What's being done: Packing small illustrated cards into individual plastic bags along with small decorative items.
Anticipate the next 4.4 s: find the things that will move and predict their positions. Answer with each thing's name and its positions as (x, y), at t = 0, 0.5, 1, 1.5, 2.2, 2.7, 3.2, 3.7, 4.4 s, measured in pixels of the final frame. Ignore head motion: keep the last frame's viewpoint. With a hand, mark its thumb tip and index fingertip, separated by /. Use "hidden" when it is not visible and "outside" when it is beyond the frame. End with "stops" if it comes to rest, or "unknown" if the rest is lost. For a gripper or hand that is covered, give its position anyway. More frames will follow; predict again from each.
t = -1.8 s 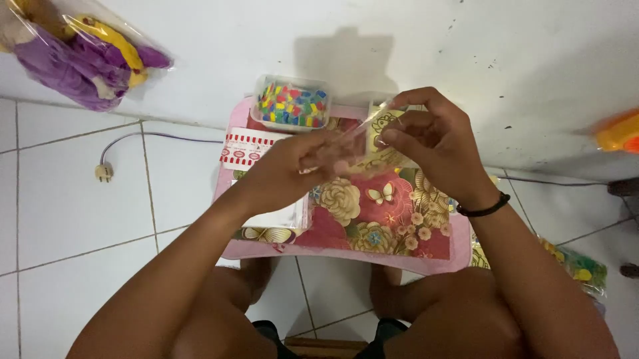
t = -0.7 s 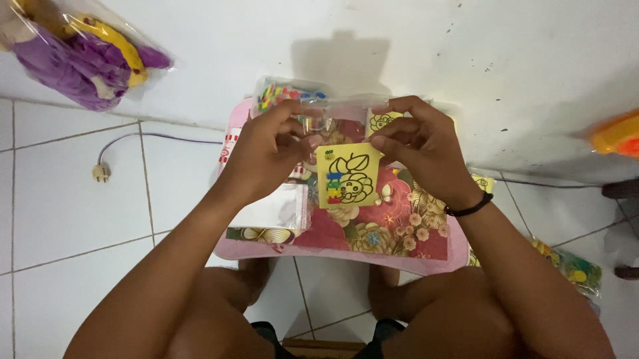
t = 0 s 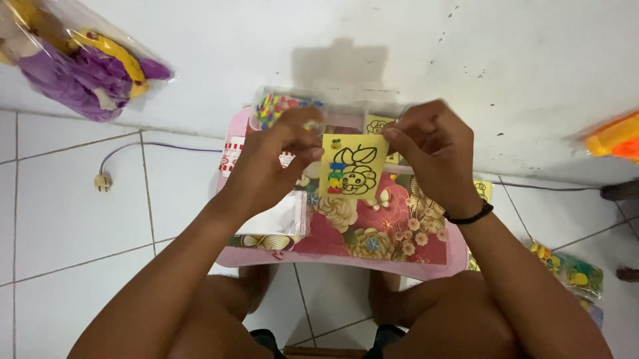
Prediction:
bagged yellow flower card with colored pieces: (352, 165) (344, 158) (345, 163) (351, 183) (348, 179) (346, 170) (348, 154) (348, 154) (369, 140)
left hand: (321, 153)/(323, 136) (312, 145)/(327, 127) (314, 144)/(321, 142) (327, 158)/(332, 134) (319, 162)/(324, 134) (313, 167)/(323, 131) (317, 166)/(316, 127) (313, 164)/(309, 125) (318, 152)/(321, 121)
right hand: (391, 130)/(400, 120) (372, 144)/(370, 128) (372, 150)/(368, 142) (375, 156)/(369, 145) (376, 159)/(371, 160) (377, 152)/(370, 159) (378, 149)/(375, 149) (377, 149)/(375, 150) (401, 138)/(393, 140)

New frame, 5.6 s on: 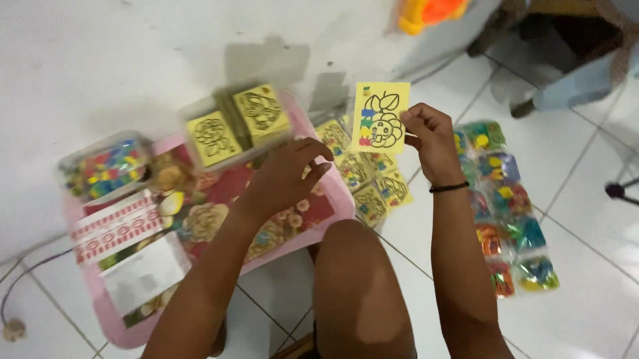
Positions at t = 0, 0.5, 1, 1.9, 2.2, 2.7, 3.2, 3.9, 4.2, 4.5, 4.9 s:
bagged yellow flower card with colored pieces: (380, 118) (384, 174) (385, 186) (386, 186) (383, 184) (386, 184) (386, 181) (386, 186) (386, 186) hidden hidden
left hand: (323, 167)/(328, 164) (346, 173)/(352, 173) (346, 173)/(353, 174) (347, 176)/(352, 178) (348, 178)/(352, 178) (349, 179)/(355, 178) (349, 177)/(354, 176) (280, 172)/(282, 159) (171, 222)/(185, 208) (117, 254)/(131, 235) (127, 267)/(132, 251)
right hand: (405, 115)/(405, 127) (401, 168)/(401, 169) (396, 180)/(398, 181) (396, 179)/(399, 178) (395, 177)/(396, 176) (401, 176)/(402, 175) (397, 176)/(399, 167) (330, 140)/(317, 125) (204, 218)/(172, 187) (165, 227)/(164, 211) (190, 237)/(182, 233)

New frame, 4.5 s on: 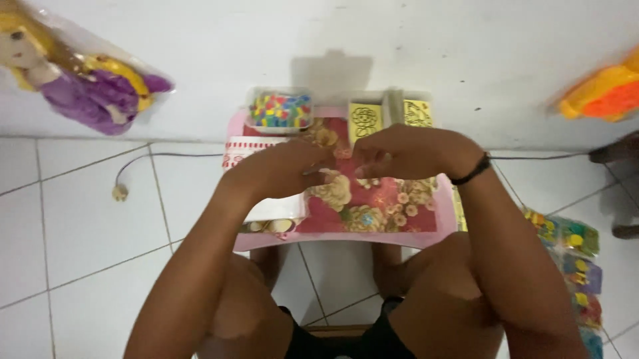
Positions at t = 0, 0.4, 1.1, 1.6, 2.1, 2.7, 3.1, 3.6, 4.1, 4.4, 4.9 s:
clear plastic bag: hidden hidden (257, 204) (263, 202) (277, 194) (310, 134) (316, 137) (323, 134) (322, 142) (319, 141) (316, 137)
left hand: (326, 178)/(329, 169) (287, 191)/(288, 182) (277, 191)/(282, 179) (278, 195)/(281, 183) (279, 190)/(283, 179) (311, 160)/(311, 148) (326, 149)/(331, 148) (324, 151)/(329, 148) (325, 167)/(334, 156) (319, 151)/(322, 145) (313, 148)/(314, 148)
right hand: (369, 176)/(362, 165) (325, 195)/(313, 189) (306, 194)/(302, 196) (306, 188)/(304, 194) (319, 179)/(300, 181) (348, 121)/(340, 115) (355, 114)/(344, 88) (349, 141)/(344, 71) (342, 148)/(337, 96) (350, 134)/(345, 94) (363, 108)/(349, 126)

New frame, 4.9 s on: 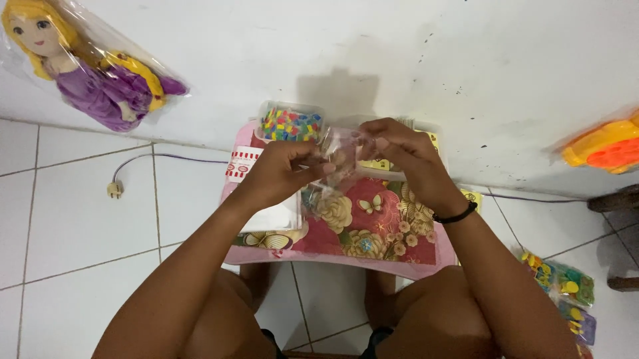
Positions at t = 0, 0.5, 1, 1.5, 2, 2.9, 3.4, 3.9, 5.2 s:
clear plastic bag: (335, 166) (331, 167) (321, 177) (326, 168) (323, 172) (321, 167) (306, 166) (330, 167) (321, 179)
yellow flower card: (374, 156) (374, 156) (374, 156) (367, 137) (379, 141) (358, 125) (305, 154) (275, 178) (265, 189)
left hand: (325, 171)/(325, 170) (312, 184)/(313, 178) (298, 183)/(299, 181) (296, 181)/(308, 179) (302, 180)/(301, 182) (300, 181)/(310, 176) (301, 169)/(310, 169) (312, 176)/(321, 175) (319, 173)/(327, 168)
right hand: (380, 139)/(364, 154) (362, 142)/(354, 153) (378, 159)/(375, 154) (375, 165)/(368, 150) (385, 145)/(381, 142) (412, 129)/(413, 111) (408, 137)/(404, 122) (393, 144)/(387, 127) (354, 170)/(351, 153)

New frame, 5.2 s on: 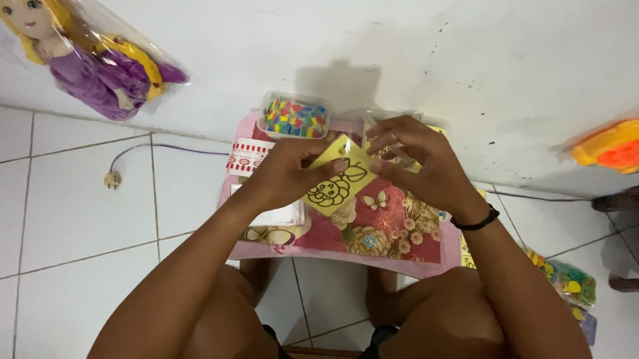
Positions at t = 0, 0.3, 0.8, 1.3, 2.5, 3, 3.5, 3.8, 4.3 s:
clear plastic bag: (343, 172) (344, 176) (351, 166) (349, 169) (349, 168) (340, 150) (292, 103) (286, 106) (264, 106)
yellow flower card: (337, 177) (337, 184) (344, 171) (339, 175) (341, 175) (326, 155) (281, 115) (274, 118) (252, 121)
left hand: (335, 166)/(342, 162) (339, 171)/(342, 172) (335, 173)/(343, 170) (331, 174)/(342, 165) (328, 182)/(341, 159) (310, 162)/(327, 138) (271, 131)/(272, 115) (263, 132)/(266, 115) (240, 136)/(243, 120)
right hand: (372, 164)/(368, 147) (363, 174)/(371, 163) (372, 159)/(378, 160) (370, 163)/(367, 159) (372, 164)/(372, 163) (381, 137)/(381, 139) (382, 119)/(380, 115) (345, 157)/(343, 129) (334, 150)/(339, 132)

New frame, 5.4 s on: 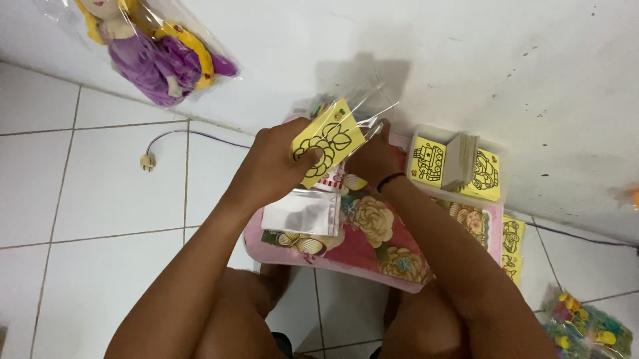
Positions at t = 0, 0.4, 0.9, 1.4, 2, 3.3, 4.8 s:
clear plastic bag: (338, 132) (350, 143) (407, 191) (417, 202) (412, 210) (401, 227) (369, 187)
yellow flower card: (326, 143) (335, 152) (385, 197) (395, 206) (395, 214) (385, 229) (355, 192)
small bunch of colored pieces: hidden hidden (477, 162) (458, 190) (415, 199) (394, 212) (344, 181)
left hand: (313, 153)/(318, 141) (321, 164)/(326, 148) (363, 203)/(383, 176) (378, 207)/(395, 188) (380, 218)/(399, 192) (369, 217)/(389, 212) (345, 193)/(354, 177)
right hand: (353, 158)/(359, 145) (393, 129)/(405, 107) (479, 164)/(472, 149) (488, 189)/(477, 169) (434, 187)/(441, 199) (414, 235)/(393, 201) (423, 164)/(417, 159)

